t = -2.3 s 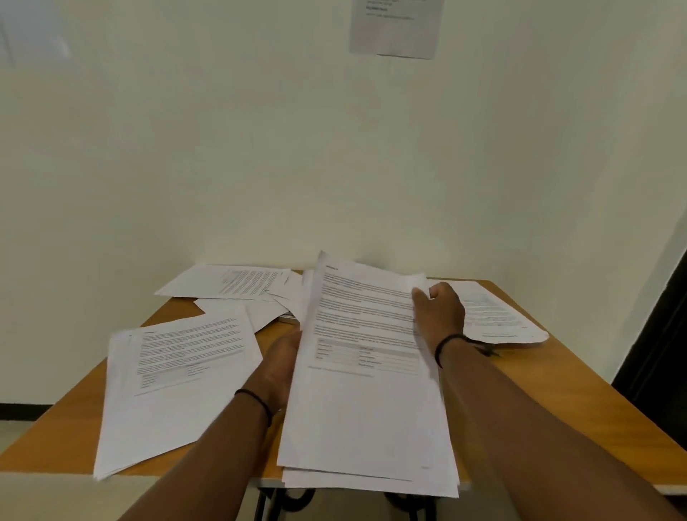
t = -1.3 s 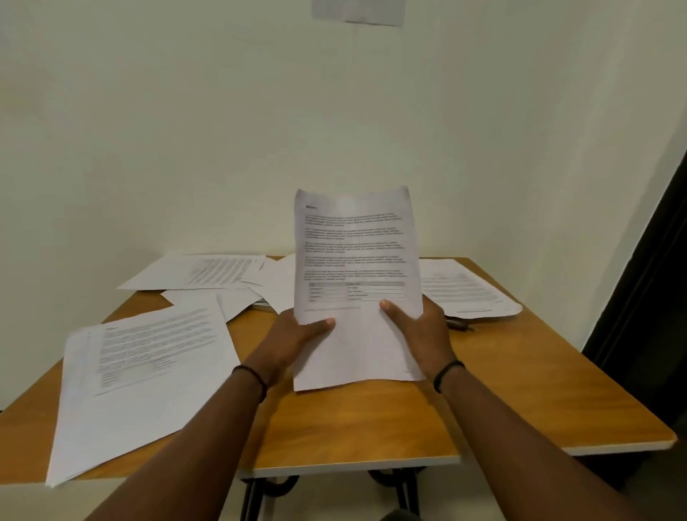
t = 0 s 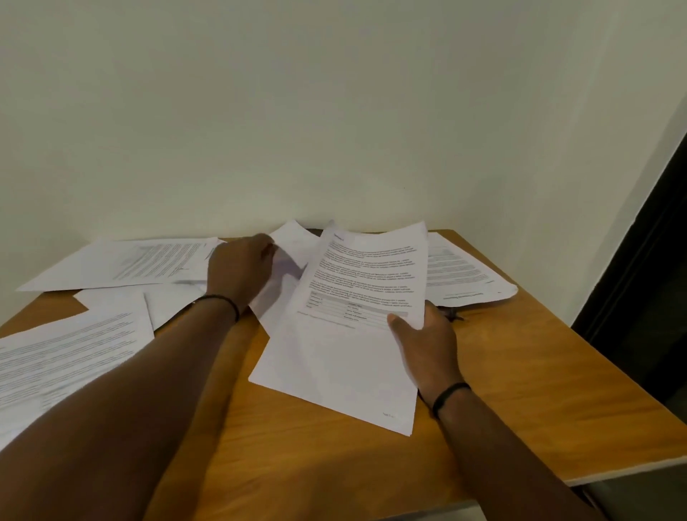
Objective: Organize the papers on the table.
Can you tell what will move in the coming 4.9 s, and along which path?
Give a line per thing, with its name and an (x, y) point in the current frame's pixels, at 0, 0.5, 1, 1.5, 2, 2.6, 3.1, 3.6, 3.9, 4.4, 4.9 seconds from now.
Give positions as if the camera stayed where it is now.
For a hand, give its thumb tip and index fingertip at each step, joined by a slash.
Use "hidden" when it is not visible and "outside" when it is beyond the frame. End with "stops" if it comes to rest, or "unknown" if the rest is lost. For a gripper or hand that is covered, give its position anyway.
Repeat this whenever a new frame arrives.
small bunch of printed sheets: (354, 320) (367, 348) (367, 329) (349, 256) (309, 266) (35, 422) hidden hidden hidden hidden hidden
printed white sheet: (295, 245) (344, 314) (350, 313) (349, 250) (316, 260) (74, 403) (43, 402) stops
printed white sheet: (274, 295) (274, 295) (274, 295) (274, 295) (274, 295) (274, 295) (274, 295) (274, 295) (282, 255) (321, 231) (325, 301)
left hand: (268, 242)/(266, 246) (345, 252)/(353, 261) (325, 265)/(300, 271) (306, 234)/(314, 210) (267, 292)/(267, 275) outside (157, 351)/(148, 330) (253, 324)/(240, 293) (254, 287)/(250, 264) (213, 281)/(213, 260) (237, 323)/(236, 321)
right hand: (392, 314)/(397, 298) (405, 322)/(399, 301) (407, 320)/(405, 297) (393, 248)/(395, 227) (341, 303)/(358, 274) (125, 388)/(147, 370) (273, 325)/(276, 339) (344, 289)/(358, 303) (352, 294)/(357, 314) (359, 292)/(362, 292) (366, 303)/(368, 296)

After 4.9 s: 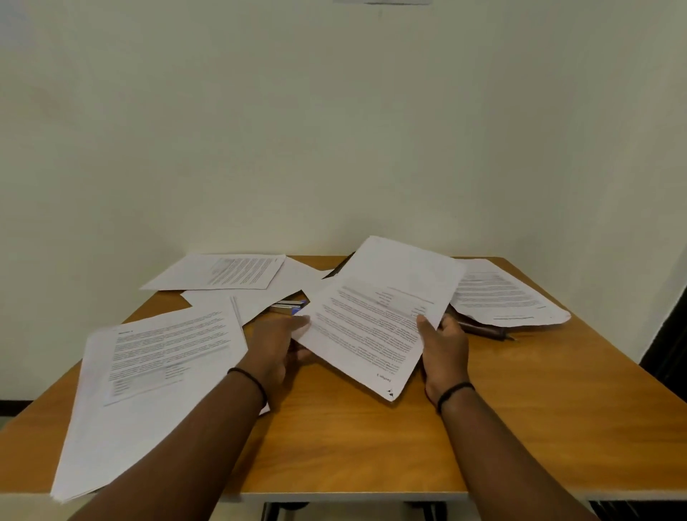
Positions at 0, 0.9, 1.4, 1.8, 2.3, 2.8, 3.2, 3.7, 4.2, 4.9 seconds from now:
printed white sheet: (381, 312) (368, 316) (387, 325) (363, 344) (366, 346) (346, 391) (350, 418) hidden hidden hidden
printed sheet with title: (502, 293) (502, 293) (502, 293) (502, 293) (472, 305) (389, 348) (383, 361) (368, 365) (425, 381) (424, 366)
printed sheet with title: (319, 288) (319, 288) (319, 288) (319, 288) (319, 288) (319, 288) (319, 288) (319, 288) (319, 288) (360, 271)
left hand: (309, 324)/(307, 322) (285, 297)/(292, 292) (333, 301)/(338, 307) (324, 338)/(330, 321) (328, 337)/(332, 322) (283, 298)/(319, 294) (322, 306)/(331, 304) (308, 320)/(319, 315) (307, 322)/(314, 309) (335, 270)/(331, 285)
right hand: (418, 316)/(420, 310) (351, 382)/(358, 343) (348, 351)/(352, 319) (446, 315)/(450, 296) (450, 297)/(446, 283) (372, 267)/(374, 276) (378, 258)/(387, 267) (377, 291)/(394, 287) (439, 337)/(439, 329) (464, 337)/(460, 323)

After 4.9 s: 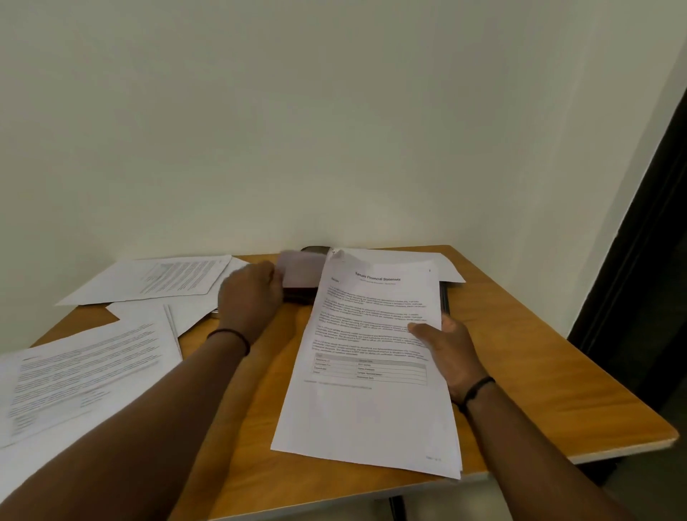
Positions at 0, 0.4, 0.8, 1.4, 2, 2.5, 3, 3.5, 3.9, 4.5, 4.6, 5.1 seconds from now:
printed sheet with title: (374, 360) (369, 360) (369, 447) hidden hidden hidden hidden hidden hidden hidden hidden hidden
printed sheet with title: (304, 269) (337, 269) (358, 347) (320, 274) (330, 285) (155, 327) (73, 409) (72, 398) stops
printed white sheet: (413, 261) (413, 261) (413, 261) (413, 261) (413, 261) (413, 261) (413, 261) (413, 261) (413, 261) (403, 275) (407, 277) (391, 292)
left hand: (276, 269)/(274, 285) (331, 281)/(331, 273) (389, 368)/(391, 361) (300, 254)/(298, 231) (304, 301)/(302, 289) (115, 331)/(117, 332) (4, 404)/outside (160, 342)/(146, 346) (306, 333)/(289, 314) (308, 338)/(293, 326) (307, 334)/(291, 330) (285, 327)/(274, 304)
right hand: (409, 328)/(405, 314) (413, 333)/(404, 323) (399, 322)/(393, 319) (366, 248)/(372, 230) (366, 311)/(369, 299) (229, 313)/(244, 294) (155, 373)/(181, 361) (282, 328)/(279, 338) (320, 302)/(338, 277) (314, 301)/(345, 286) (319, 299)/(344, 290) (341, 317)/(337, 306)

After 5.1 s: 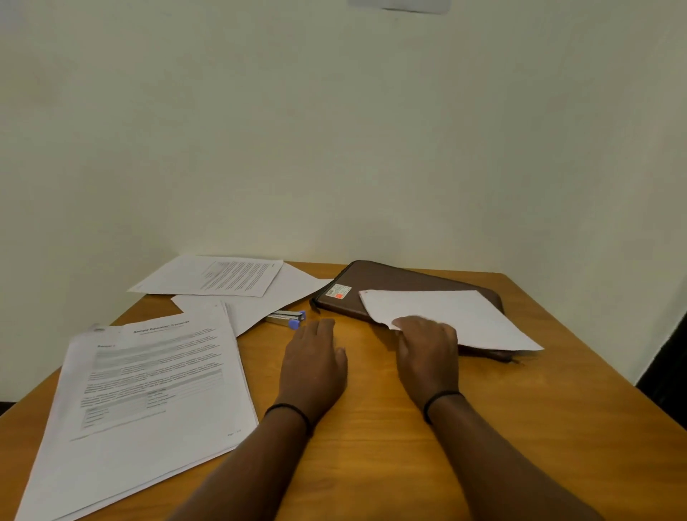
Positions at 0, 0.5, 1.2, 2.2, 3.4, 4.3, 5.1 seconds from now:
printed white sheet: (451, 317) (426, 350) (358, 373) (374, 367) (375, 431) (335, 381) (383, 388)
printed white sheet: (258, 302) (258, 302) (258, 302) (356, 225) (393, 344) (409, 352) (372, 306)
left hand: (344, 340)/(334, 316) (359, 322)/(364, 314) (260, 311)/(256, 308) (306, 209)/(308, 218) (338, 308)/(334, 322) (341, 325)/(348, 317) (333, 314)/(345, 314)
right hand: (400, 337)/(397, 325) (455, 255)/(446, 263) (397, 331)/(396, 327) (422, 328)/(417, 327) (440, 324)/(438, 313) (460, 325)/(452, 323) (386, 258)/(377, 270)

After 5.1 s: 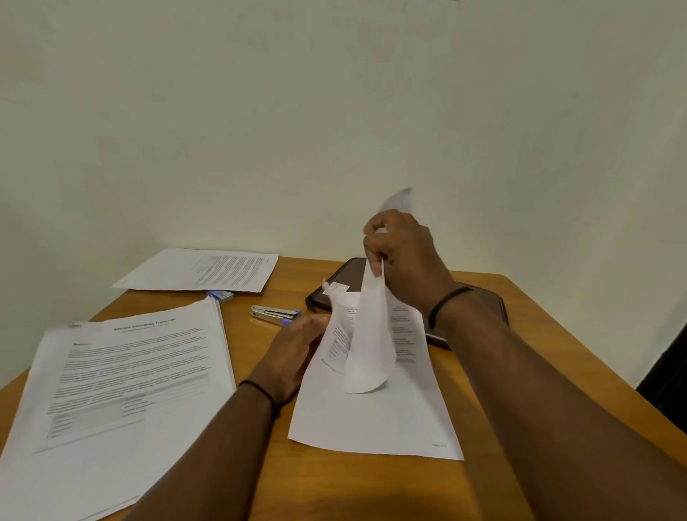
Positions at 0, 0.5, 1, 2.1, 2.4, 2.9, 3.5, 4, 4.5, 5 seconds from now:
printed white sheet: (381, 397) (389, 421) (389, 421) (399, 385) hidden hidden hidden hidden hidden hidden
printed white sheet: (374, 312) (322, 324) (337, 334) (383, 235) (387, 299) (355, 338) (345, 328) (355, 330) (414, 418) (433, 445)
printed white sheet: (201, 270) (201, 270) (201, 270) (201, 270) (201, 270) (201, 270) (214, 273) (322, 299) (384, 377) (380, 380)
left hand: (330, 318)/(342, 319) (280, 302)/(310, 304) (295, 300)/(314, 306) (343, 254)/(344, 233) (355, 298)/(350, 280) (257, 296)/(257, 297) (254, 290)/(258, 273) (340, 227)/(346, 241) (403, 270)/(396, 282) (332, 326)/(330, 340)
right hand: (389, 261)/(380, 274) (338, 339)/(334, 299) (426, 336)/(459, 329) (446, 257)/(452, 246) (423, 316)/(433, 300) (392, 346)/(403, 327) (381, 338)/(373, 328) (389, 346)/(386, 315) (407, 360)/(420, 333) (426, 370)/(416, 345)

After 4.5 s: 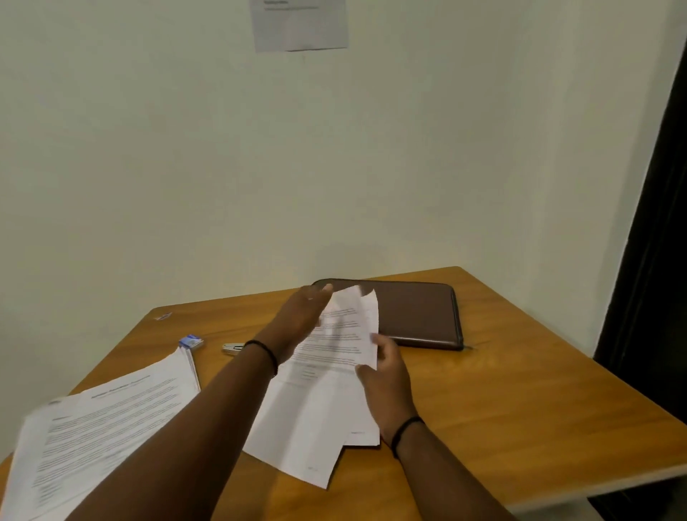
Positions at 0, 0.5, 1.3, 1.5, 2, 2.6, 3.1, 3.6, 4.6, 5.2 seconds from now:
stack of printed papers: (97, 435) (97, 435) (97, 435) (97, 435) (97, 435) (97, 435) (97, 435) (103, 448) (186, 350) (274, 379)
printed white sheet: (367, 414) (386, 433) hidden hidden hidden hidden hidden hidden hidden hidden
printed white sheet: (313, 381) (314, 385) (294, 329) (301, 342) (305, 333) (210, 359) (90, 451) (80, 449) (170, 358) (265, 377)
left hand: (332, 286)/(331, 297) (284, 349)/(284, 362) (276, 288)/(279, 275) (289, 349)/(293, 328) (290, 358)/(286, 341) (191, 370)/(197, 357) (25, 451)/(15, 473) (58, 449)/(69, 421) (164, 373)/(164, 364) (251, 383)/(256, 370)
right hand: (354, 364)/(361, 337) (371, 369)/(360, 349) (343, 297)/(348, 280) (349, 365)/(361, 342) (352, 379)/(363, 360) (286, 351)/(282, 341) (195, 414)/(204, 412) (174, 413)/(198, 414) (235, 346)/(231, 341) (353, 343)/(384, 316)

